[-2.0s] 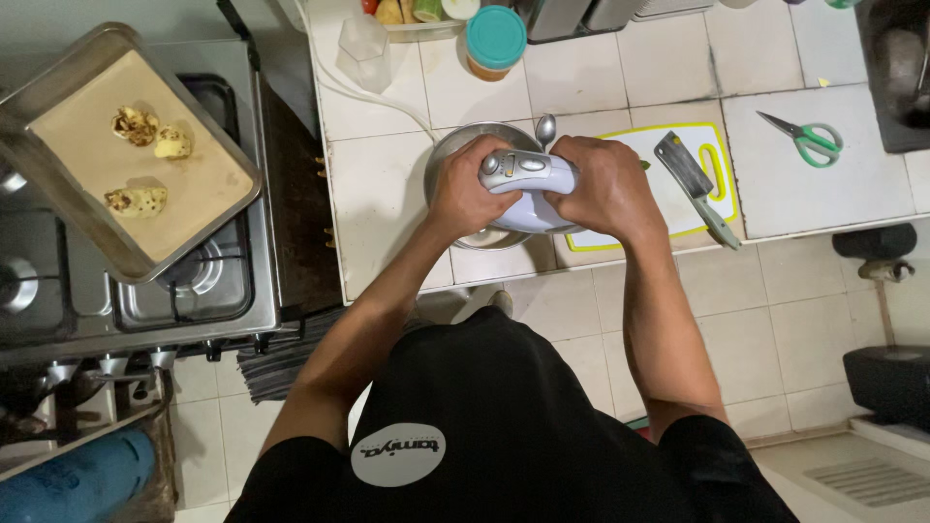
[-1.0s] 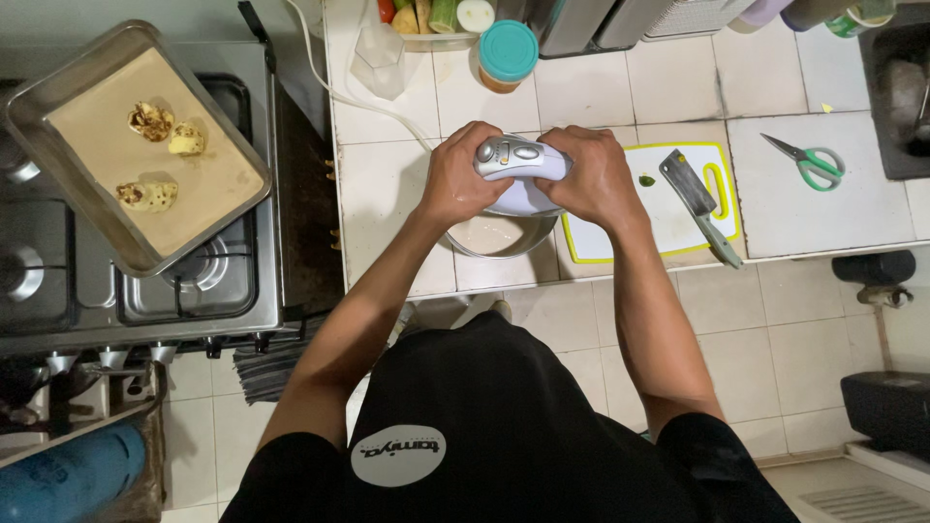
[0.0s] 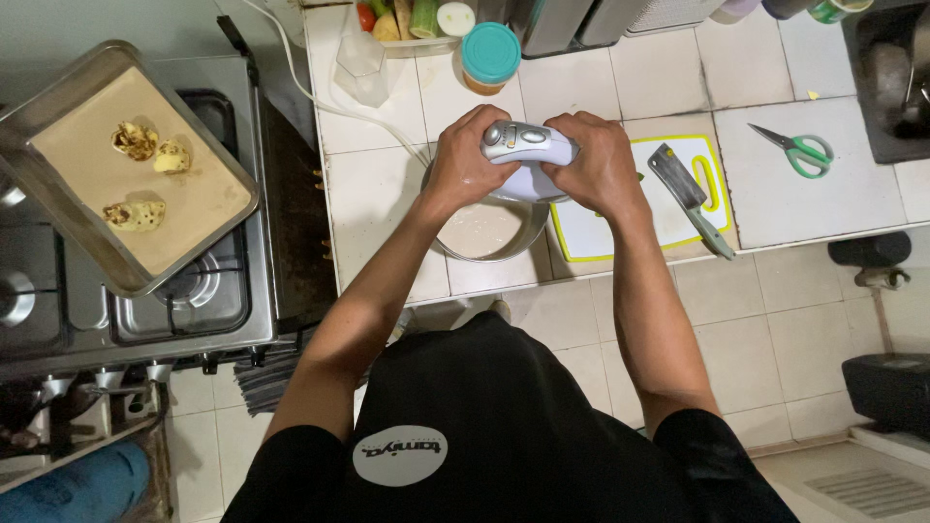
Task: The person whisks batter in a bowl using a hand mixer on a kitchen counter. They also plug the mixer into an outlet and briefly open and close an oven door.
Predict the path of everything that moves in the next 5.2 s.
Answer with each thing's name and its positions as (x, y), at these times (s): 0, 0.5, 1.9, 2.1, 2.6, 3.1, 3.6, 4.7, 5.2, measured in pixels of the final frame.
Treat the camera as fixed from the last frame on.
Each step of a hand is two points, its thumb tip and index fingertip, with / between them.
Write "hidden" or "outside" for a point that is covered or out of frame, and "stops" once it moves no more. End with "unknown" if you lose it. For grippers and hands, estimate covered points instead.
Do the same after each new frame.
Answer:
silver and white hand mixer: (527, 157) (536, 155) (546, 178) (534, 184) (512, 181) (516, 174) (536, 177) stops
left hand: (515, 163)/(507, 127) (524, 160)/(518, 126) (534, 182)/(526, 147) (523, 186)/(518, 153) (501, 183)/(493, 150) (511, 179)/(503, 143) (526, 179)/(516, 147) (525, 171)/(516, 137) (526, 172)/(518, 139)
right hand: (547, 163)/(543, 134) (557, 161)/(555, 133) (570, 177)/(568, 155) (555, 188)/(555, 160) (525, 190)/(528, 160) (536, 181)/(534, 150) (551, 179)/(549, 151) (551, 171)/(550, 142) (553, 174)/(550, 142)

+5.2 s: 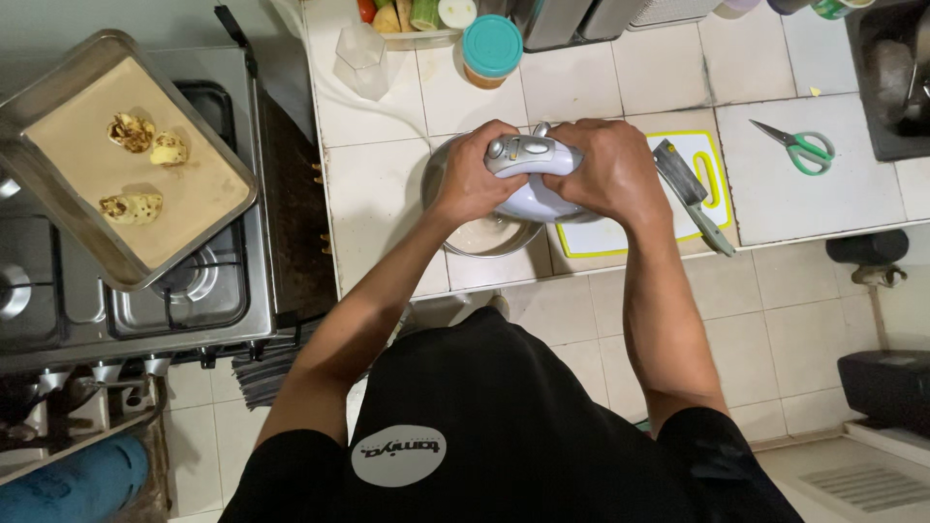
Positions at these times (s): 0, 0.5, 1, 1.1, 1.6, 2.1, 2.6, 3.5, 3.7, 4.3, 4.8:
silver and white hand mixer: (532, 171) (532, 177) (528, 172) (529, 175) (529, 167) (521, 171) (522, 171) (526, 170) (534, 162) (572, 223) (566, 215)
left hand: (524, 171)/(516, 139) (519, 180)/(509, 147) (521, 172)/(509, 140) (520, 176)/(508, 147) (524, 170)/(513, 138) (518, 177)/(506, 142) (516, 171)/(506, 142) (524, 174)/(509, 138) (534, 170)/(526, 123) (419, 151)/(425, 141) (436, 166)/(441, 150)
right hand: (551, 175)/(548, 142) (544, 182)/(541, 149) (545, 178)/(540, 149) (544, 182)/(539, 150) (546, 176)/(543, 141) (544, 167)/(538, 145) (540, 164)/(544, 147) (547, 160)/(545, 144) (553, 161)/(558, 144) (606, 226)/(617, 214) (600, 221)/(614, 210)

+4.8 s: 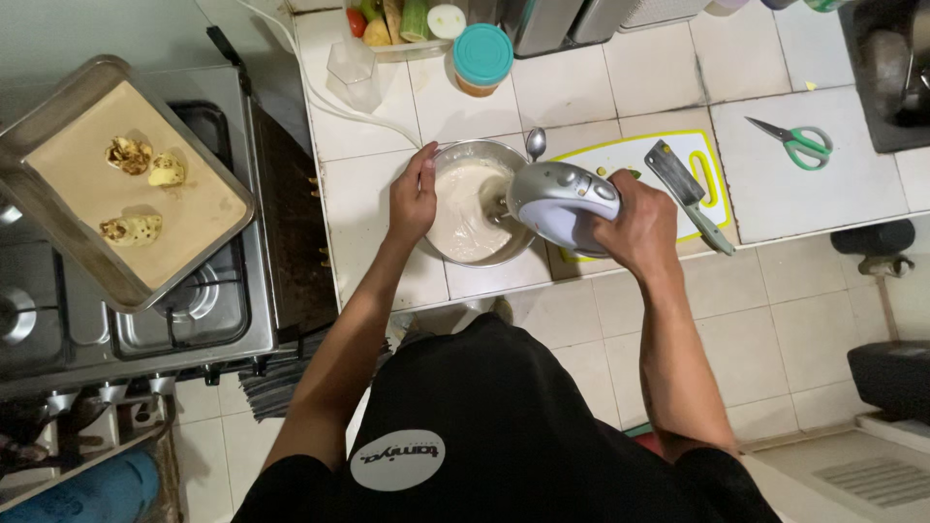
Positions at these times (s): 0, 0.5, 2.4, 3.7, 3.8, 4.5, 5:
silver and white hand mixer: (564, 205) (526, 166) (497, 185) (548, 198) (551, 193) (574, 192) (577, 194)
white power cord: (346, 115) (346, 115) hidden (345, 252) stops
right hand: (599, 210)/(612, 198) (558, 167)/(568, 154) (495, 169)/(501, 157) (578, 220)/(580, 202) (584, 219)/(585, 199) (617, 215)/(620, 194) (615, 220)/(618, 192)

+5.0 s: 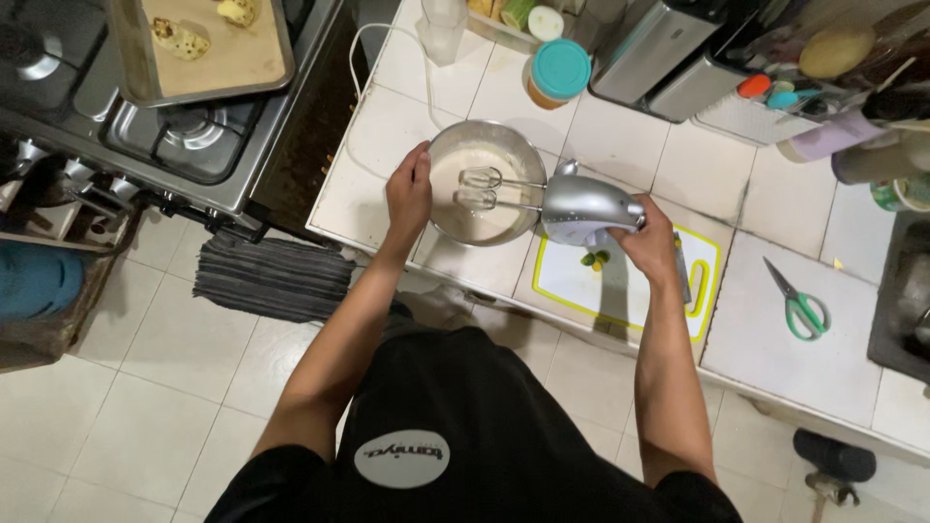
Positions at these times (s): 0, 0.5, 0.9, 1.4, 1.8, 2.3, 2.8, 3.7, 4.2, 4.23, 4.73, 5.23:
silver and white hand mixer: (589, 209) (575, 219) (561, 221) (561, 221) (561, 221) (561, 221) hidden hidden hidden hidden hidden hidden
black oven door with bar handle: (109, 192) (109, 192) (109, 192) (109, 192) (109, 192) (109, 192) (104, 249) (153, 203) (126, 211) (127, 211) (134, 211) (132, 200)
left hand: (423, 157)/(425, 146) (373, 206)/(374, 189) (254, 246)/(266, 233) (79, 291)/(102, 279) (68, 303)/(89, 291) outside (30, 250)/(52, 252) (36, 215)/(51, 215) (11, 234)/(25, 228) (12, 234)/(25, 229) (8, 233)/(19, 226) outside
right hand: (606, 228)/(620, 203) (591, 251)/(635, 195) (587, 289)/(626, 242) (570, 314)/(618, 300) (376, 316)/(373, 308) (63, 375)/(55, 371) (20, 264)/(32, 253) unknown

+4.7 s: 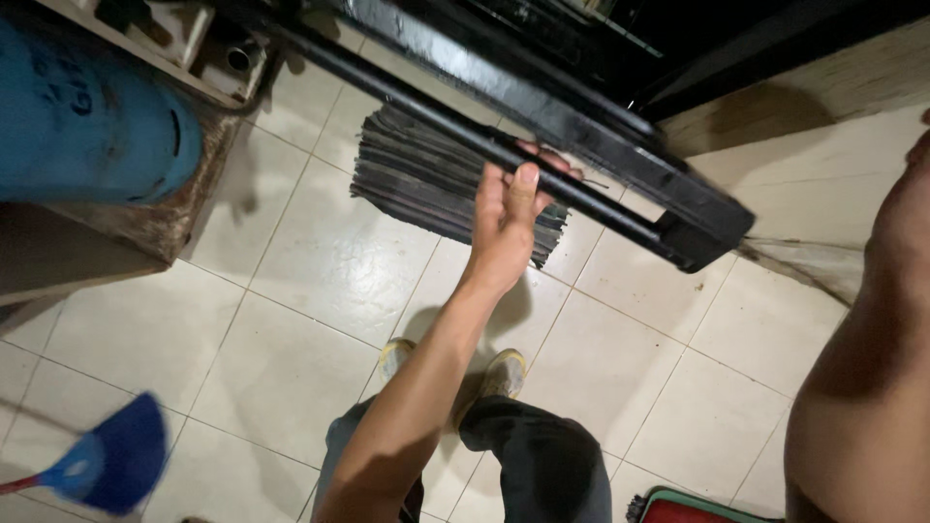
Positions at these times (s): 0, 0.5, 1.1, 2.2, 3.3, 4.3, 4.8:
black oven door with bar handle: (487, 113) (499, 92) (456, 122) (454, 214) (388, 416) (427, 212) (475, 223)
left hand: (530, 168)/(539, 151) (525, 142)/(540, 127) (505, 156)/(512, 149) (532, 343)/(529, 330) outside (475, 343)/(475, 335) (88, 261)/(192, 286)
right hand: outside/(916, 90) outside/(910, 158) (849, 283)/(838, 283) outside/(924, 500) outside outside outside

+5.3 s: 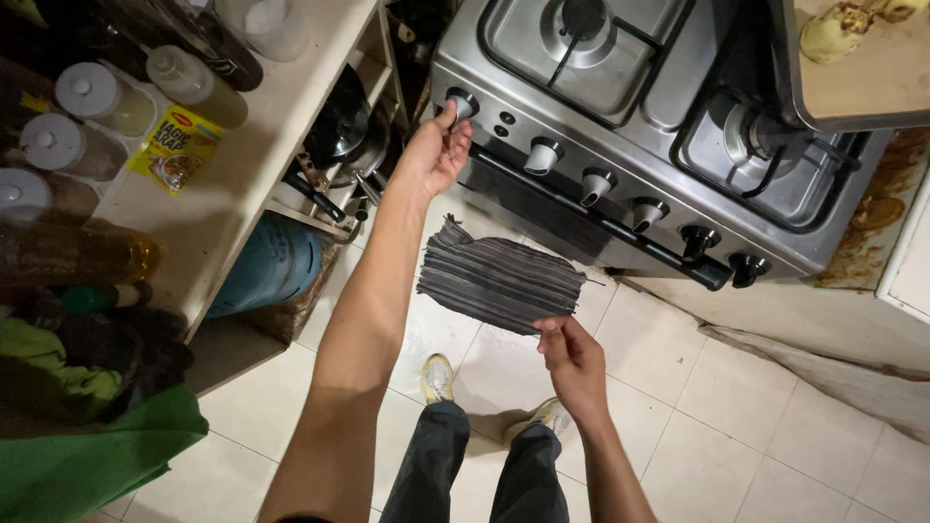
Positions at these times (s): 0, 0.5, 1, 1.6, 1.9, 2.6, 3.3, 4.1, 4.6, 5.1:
silver oven control knob: (459, 105) (460, 105) (547, 138) outside outside hidden hidden hidden hidden hidden
left hand: (451, 99)/(461, 122) (465, 115)/(463, 132) (478, 127)/(465, 130) (593, 364)/(576, 360) (715, 442)/(702, 434) outside outside outside outside outside
right hand: (549, 324)/(536, 330) (546, 334)/(534, 337) (601, 353)/(590, 356) (822, 519)/(807, 513) outside outside outside outside outside outside

